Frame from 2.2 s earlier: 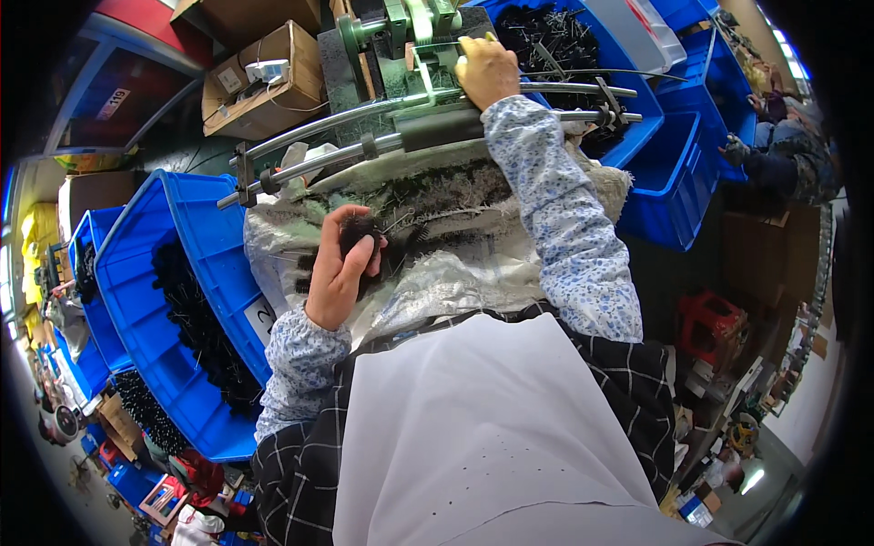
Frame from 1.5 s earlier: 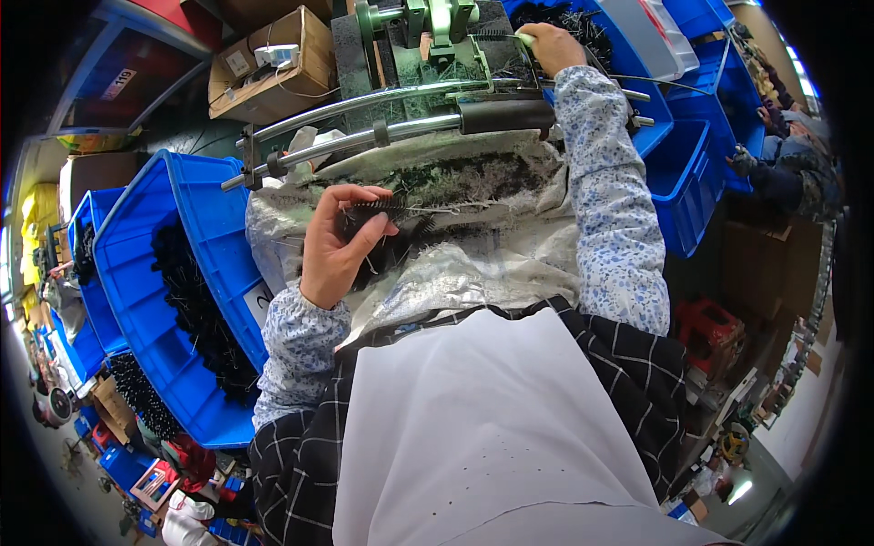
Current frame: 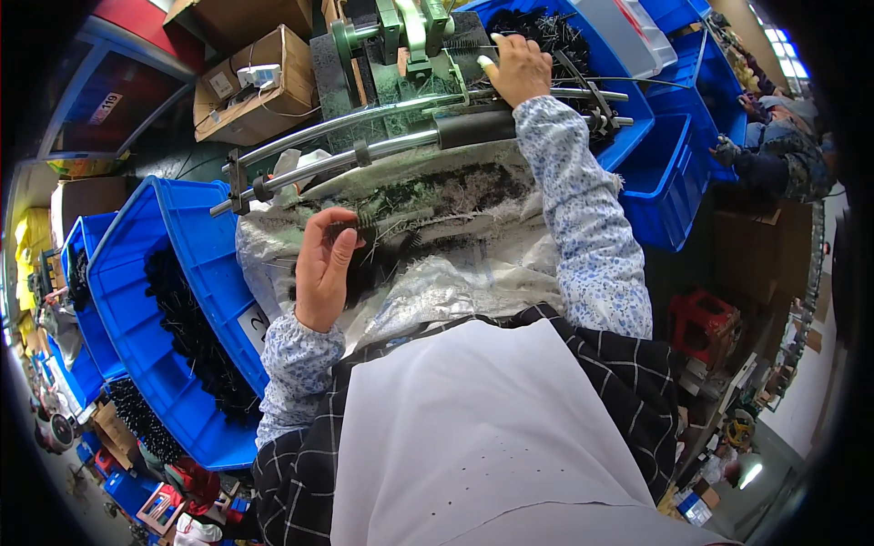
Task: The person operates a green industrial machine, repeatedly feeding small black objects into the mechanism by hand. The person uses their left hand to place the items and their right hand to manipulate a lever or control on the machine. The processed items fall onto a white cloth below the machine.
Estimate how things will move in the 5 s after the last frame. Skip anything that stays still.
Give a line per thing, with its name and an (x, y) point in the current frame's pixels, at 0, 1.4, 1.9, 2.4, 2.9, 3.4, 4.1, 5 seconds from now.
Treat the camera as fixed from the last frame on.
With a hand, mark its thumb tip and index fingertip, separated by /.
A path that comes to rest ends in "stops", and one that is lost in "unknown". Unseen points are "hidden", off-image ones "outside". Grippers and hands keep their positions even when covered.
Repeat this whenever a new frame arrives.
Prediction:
sliding carriage with black grip: (477, 128) (477, 128) (477, 128) (477, 128) (443, 134) (473, 129) stops
black wire-stem brush: (355, 222) (383, 187) (460, 52) (448, 47) (435, 50) (461, 49) hidden hidden
black wire-stem brush: hidden hidden hidden hidden (316, 238) (311, 218) (387, 183) (454, 49)
left hand: (349, 231)/(349, 211) (371, 206)/(365, 181) (336, 289)/(327, 254) (324, 285)/(317, 259) (330, 246)/(311, 220) (311, 234)/(300, 208) (389, 203)/(378, 169) (355, 265)/(347, 233)
right hand: (484, 62)/(489, 41) (474, 111)/(468, 94) (483, 57)/(476, 45) (471, 54)/(462, 42) (459, 66)/(462, 48) (482, 60)/(485, 48) (418, 174)/(405, 155) (479, 54)/(466, 42)

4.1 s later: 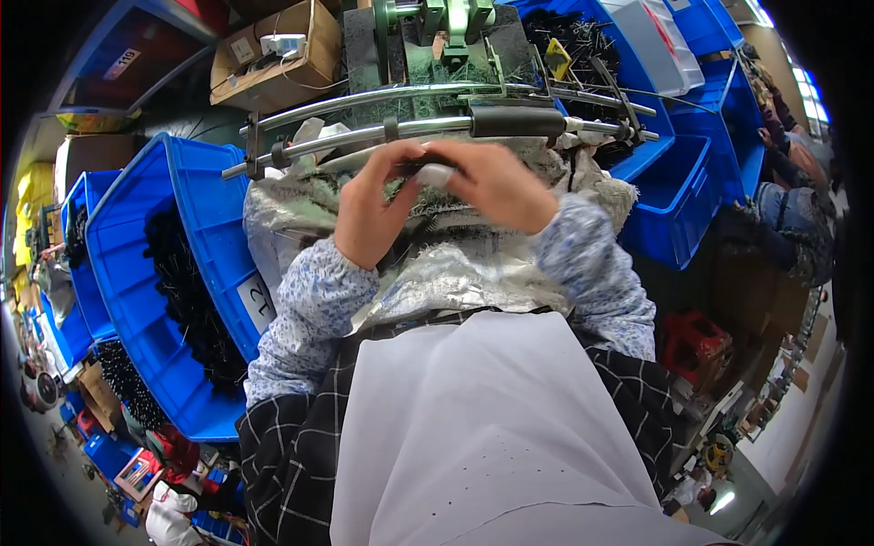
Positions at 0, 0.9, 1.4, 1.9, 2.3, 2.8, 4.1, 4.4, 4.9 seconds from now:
sliding carriage with black grip: (518, 121) (518, 121) (496, 121) (466, 123) (515, 120) (515, 120) (451, 123) (473, 122) (512, 122)
black wire-stem brush: (414, 164) (489, 40) (494, 41) (466, 38) (509, 42) hidden hidden hidden hidden
black wire-stem brush: hidden hidden hidden (342, 204) (360, 186) (415, 150) (456, 40) (472, 38) hidden
black wire-stem brush: hidden hidden hidden hidden hidden hidden (372, 191) (367, 185) (403, 166)
left hand: (413, 184)/(407, 148) (366, 245)/(361, 211) (359, 212)/(371, 199) (347, 215)/(348, 190) (357, 201)/(364, 168) (392, 190)/(392, 152) (368, 209)/(366, 179) (363, 199)/(365, 172) (392, 180)/(394, 156)
right hand: (445, 159)/(434, 138) (513, 48)/(502, 35) (512, 57)/(517, 39) (490, 55)/(494, 38) (550, 44)/(542, 37) (451, 134)/(439, 118) (476, 56)/(481, 39) (495, 58)/(498, 39) (580, 38)/(579, 30)

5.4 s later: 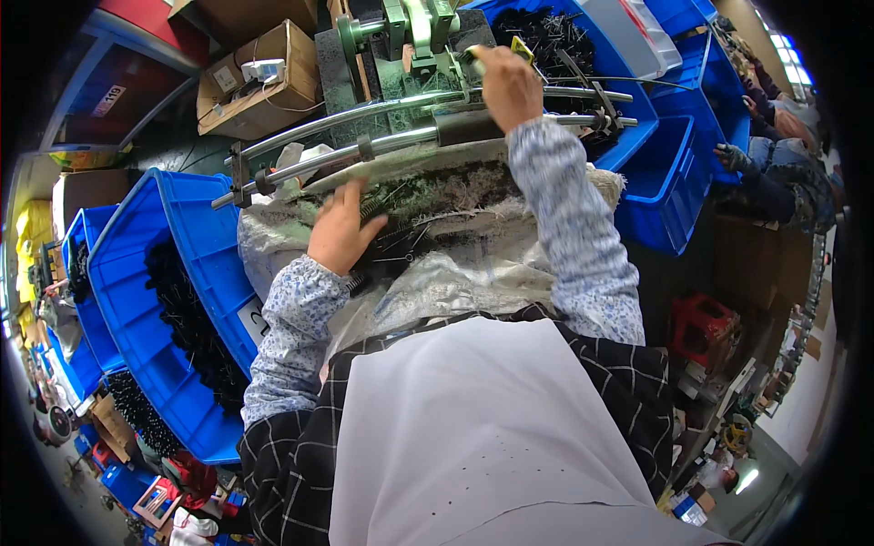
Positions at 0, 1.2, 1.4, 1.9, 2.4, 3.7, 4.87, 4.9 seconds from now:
sliding carriage with black grip: (472, 126) (417, 135) (424, 134) (478, 127) (478, 127) (408, 138) (468, 127) (468, 127)
black wire-stem brush: (464, 59) (420, 50) (425, 50) (483, 36) hidden hidden hidden hidden
black wire-stem brush: hidden (362, 187) (364, 184) (374, 180) (413, 95) (416, 51) hidden hidden
black wire-stem brush: hidden hidden hidden hidden hidden (354, 187) (461, 55) (461, 49)
left hand: (375, 214)/(368, 180) (364, 203)/(357, 176) (359, 198)/(355, 173) (368, 196)/(366, 171) (374, 205)/(355, 167) (353, 200)/(340, 178) (398, 221)/(390, 201) (395, 232)/(389, 212)
right hand: (475, 71)/(468, 59) (441, 64)/(445, 47) (448, 60)/(452, 50) (528, 36)/(521, 27) (439, 111)/(428, 94) (437, 63)/(441, 47) (463, 80)/(455, 71) (473, 67)/(466, 55)

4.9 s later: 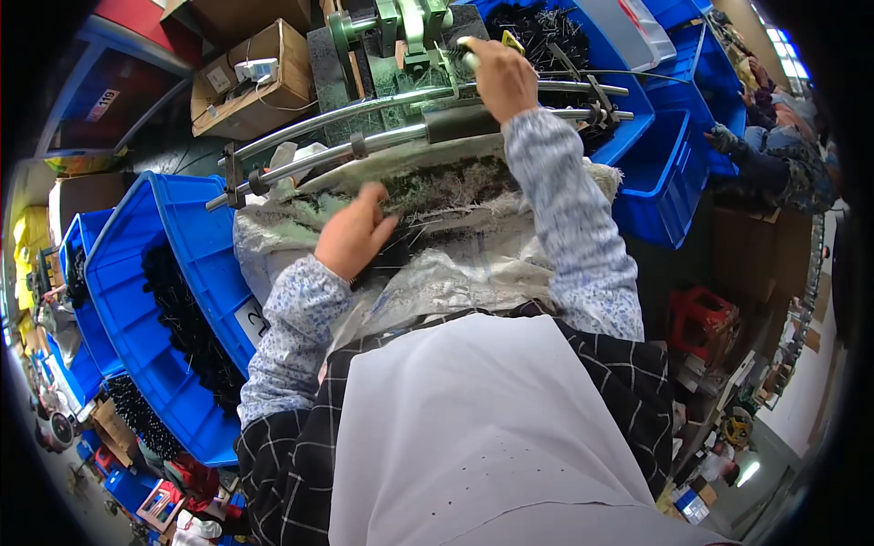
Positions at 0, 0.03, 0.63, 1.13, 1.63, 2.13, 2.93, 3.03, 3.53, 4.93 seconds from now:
sliding carriage with black grip: (463, 123) (463, 123) (463, 123) (465, 122) (410, 132) (468, 121) stops
black wire-stem brush: (455, 51) (456, 45) (445, 44) (457, 44) (410, 47) (469, 40) hidden hidden hidden hidden
black wire-stem brush: hidden hidden hidden (362, 202) (371, 185) (375, 181) (388, 140) (454, 60) (448, 44) (470, 40)
left hand: (393, 218)/(386, 198) (390, 229)/(385, 209) (383, 246)/(390, 217) (365, 216)/(365, 194) (366, 199)/(363, 175) (368, 194)/(362, 170) (386, 183)/(374, 159) (391, 189)/(382, 162) (390, 231)/(390, 209) (375, 184)/(368, 161)
right hand: (457, 76)/(450, 67) (468, 62)/(460, 50) (468, 46)/(458, 36) (476, 57)/(482, 33) (433, 60)/(437, 44) (509, 35)/(499, 29) (425, 131)/(413, 115) (462, 71)/(457, 61) (467, 48)/(457, 37) (512, 37)/(506, 29)

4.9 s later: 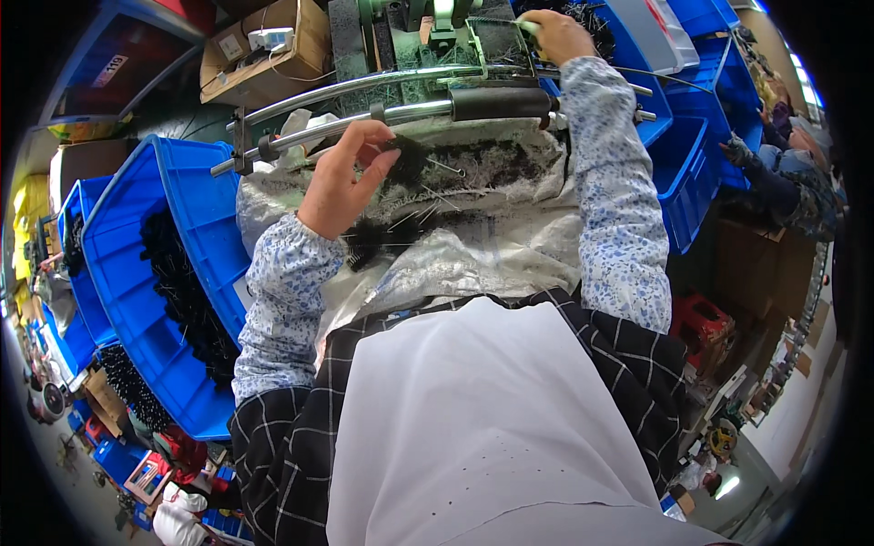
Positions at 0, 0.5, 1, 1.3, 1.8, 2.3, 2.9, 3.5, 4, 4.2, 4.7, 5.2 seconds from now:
sliding carriage with black grip: (500, 104) (500, 104) (500, 104) (500, 104) (432, 102) (498, 101) (498, 101) (498, 101) (498, 101) (473, 102) (488, 103) (502, 102)
black wire-stem brush: (403, 150) (441, 96) (469, 22) (470, 14) (435, 24) (499, 22) hidden hidden hidden hidden hidden hidden
black wire-stem brush: hidden hidden (379, 167) (388, 163) (392, 160) (403, 157) (439, 138) (475, 25) (482, 19) (466, 21) (484, 22) hidden
black wire-stem brush: hidden hidden hidden hidden hidden hidden hidden hidden (381, 205) (370, 203) (344, 199) (407, 155)
left hand: (391, 158)/(385, 134) (413, 142)/(408, 112) (389, 171)/(378, 143) (397, 169)/(384, 138) (393, 164)/(377, 133) (387, 153)/(381, 139) (430, 145)/(423, 127) (381, 245)/(382, 226) (385, 224)/(376, 206) (384, 216)/(376, 194) (358, 206)/(355, 190) (412, 169)/(418, 145)
right hand: (540, 22)/(533, 14) (465, 100)/(457, 82) (491, 26)/(480, 18) (490, 26)/(490, 12) (456, 37)/(461, 22) (526, 24)/(527, 15) (452, 149)/(442, 128) (498, 30)/(487, 20) (504, 38)/(513, 19) (488, 39)/(492, 22) (502, 38)/(506, 24) (591, 29)/(590, 15)

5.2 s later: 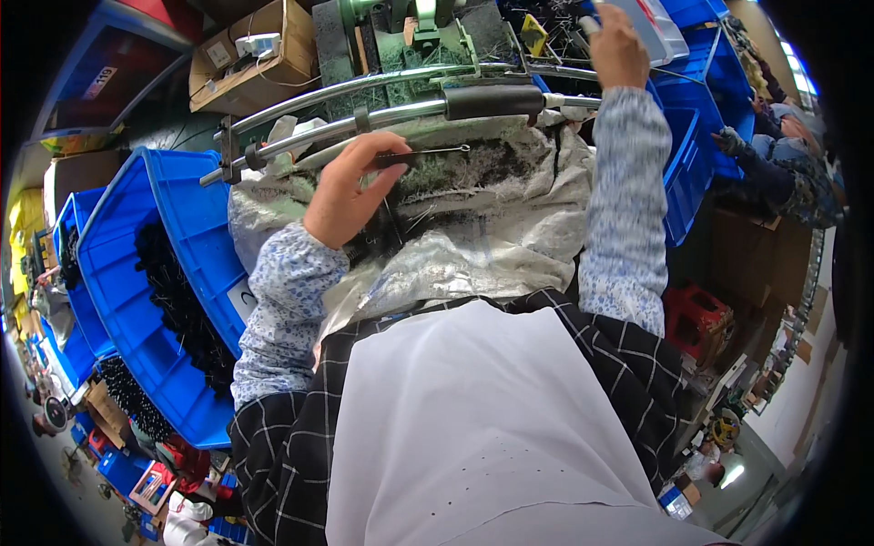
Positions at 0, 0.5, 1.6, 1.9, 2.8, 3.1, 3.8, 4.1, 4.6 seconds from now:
sliding carriage with black grip: (493, 102) (493, 102) (493, 102) (424, 109) (493, 100) (493, 100) (493, 100) (493, 100) (412, 110)
black wire-stem brush: (393, 158) (479, 26) (474, 18) (426, 23) hidden hidden hidden hidden hidden
black wire-stem brush: hidden hidden hidden hidden (401, 166) (412, 130) (461, 15) (473, 18) (419, 23)
left hand: (399, 172)/(404, 148) (406, 219)/(362, 171) (386, 268)/(374, 229) (387, 233)/(380, 205) (404, 179)/(393, 151) (404, 177)/(387, 139) (396, 203)/(383, 180) (390, 195)/(382, 178) (393, 194)/(377, 175)
right hand: (577, 24)/(576, 10) (499, 37)/(494, 23) (494, 36)/(504, 16) (445, 35)/(448, 21) (538, 34)/(536, 26) (439, 116)/(429, 107) (485, 25)/(474, 11) (492, 34)/(499, 14) (442, 36)/(446, 21)

